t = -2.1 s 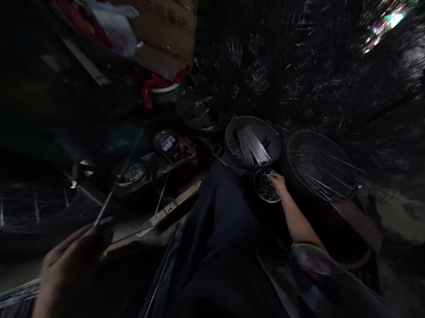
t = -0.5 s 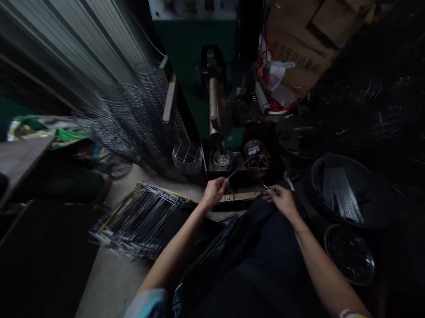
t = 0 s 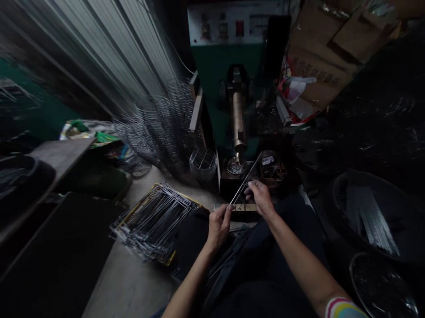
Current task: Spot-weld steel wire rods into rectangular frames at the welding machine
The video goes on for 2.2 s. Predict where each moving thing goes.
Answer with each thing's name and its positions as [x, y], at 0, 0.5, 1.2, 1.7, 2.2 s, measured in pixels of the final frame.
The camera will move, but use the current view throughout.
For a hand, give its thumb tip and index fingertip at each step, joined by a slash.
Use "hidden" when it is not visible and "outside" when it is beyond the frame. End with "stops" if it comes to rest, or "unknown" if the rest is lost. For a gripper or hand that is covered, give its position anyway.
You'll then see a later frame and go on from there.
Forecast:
rectangular steel wire frame: [244, 181] [233, 179] stops
small metal piece: [248, 184] [239, 179] [240, 171] stops
left hand: [231, 207]/[236, 210] [225, 205]/[231, 210] [226, 199]/[232, 201] [226, 196]/[232, 197] [227, 195]/[232, 198]
right hand: [249, 182]/[249, 187] [240, 179]/[241, 183] [240, 173]/[243, 176] [240, 170]/[244, 173] [241, 169]/[244, 174]

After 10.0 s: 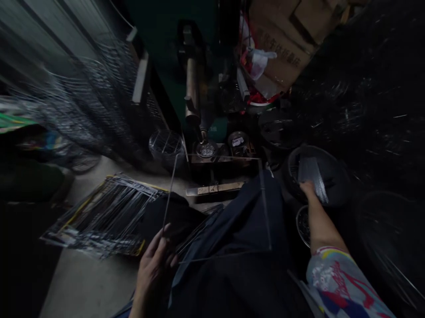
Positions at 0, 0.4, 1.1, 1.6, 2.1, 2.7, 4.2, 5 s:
rectangular steel wire frame: [221, 207] [210, 214] [205, 199] [208, 196] [208, 195] [223, 200] [216, 197] [213, 188]
straight steel wire rod: hidden hidden [264, 172] [247, 183] [242, 183] [205, 203] [215, 192] [212, 186]
left hand: [170, 237]/[169, 224] [177, 261]/[168, 237] [163, 255]/[153, 234] [171, 247]/[162, 228] [173, 246]/[165, 227] [185, 244]/[177, 224] [179, 251]/[167, 227] [182, 244]/[168, 223]
right hand: [297, 179]/[299, 178] [305, 178]/[303, 177] [274, 209]/[271, 188] [262, 227]/[253, 203] [254, 229]/[244, 205] [223, 244]/[212, 220] [234, 239]/[218, 221] [232, 233]/[217, 215]

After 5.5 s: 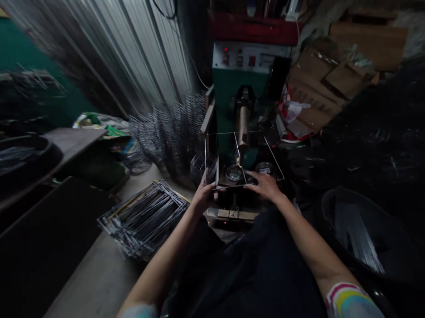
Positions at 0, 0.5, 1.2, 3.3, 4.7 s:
rectangular steel wire frame: [240, 159] [236, 149] [235, 149] [247, 194] [237, 181]
straight steel wire rod: [240, 157] [235, 146] [234, 146] hidden hidden
left hand: [217, 184]/[208, 172] [214, 168]/[206, 158] [214, 166]/[207, 158] [237, 200]/[233, 206] [221, 198]/[225, 203]
right hand: [246, 187]/[245, 172] [246, 169]/[246, 160] [258, 159]/[262, 151] [369, 277]/[374, 288] [241, 180]/[243, 186]

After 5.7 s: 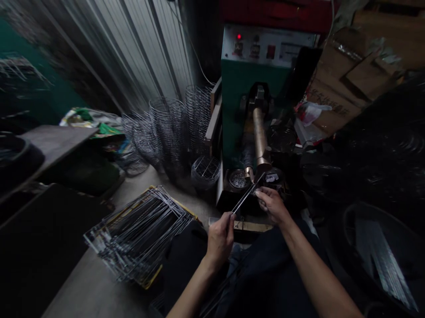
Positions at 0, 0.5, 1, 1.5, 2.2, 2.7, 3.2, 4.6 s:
rectangular steel wire frame: [247, 194] [244, 195] [255, 185] [254, 183] [227, 208] [72, 254] hidden hidden
small metal piece: [255, 190] [255, 187] [262, 184] [260, 181] hidden hidden hidden hidden
left hand: [233, 218]/[237, 220] [234, 211]/[237, 214] [239, 205]/[241, 209] [239, 200]/[242, 203] [227, 220]/[231, 218] [69, 265]/[88, 262] outside unknown
right hand: [255, 192]/[258, 196] [255, 188]/[256, 191] [261, 184]/[263, 190] [261, 182]/[262, 187] [250, 260]/[250, 261] [243, 276]/[243, 277] [258, 255]/[255, 253] [367, 258]/[369, 254]

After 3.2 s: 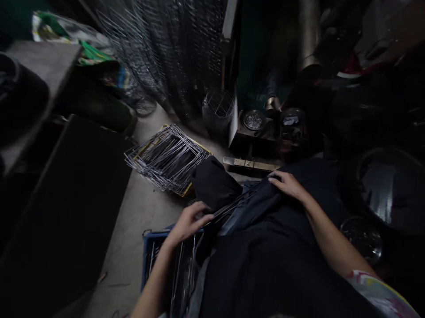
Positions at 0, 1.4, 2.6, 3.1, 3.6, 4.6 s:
rectangular steel wire frame: hidden hidden [264, 183] [282, 184] [283, 179] [291, 174]
straight steel wire rod: hidden hidden [312, 178] [286, 174] [279, 179] [288, 172]
right hand: [270, 179]/[267, 178] [364, 191]/[366, 189] [318, 226]/[313, 196] [283, 220]/[279, 192] [284, 221]/[279, 195] [293, 221]/[287, 196]

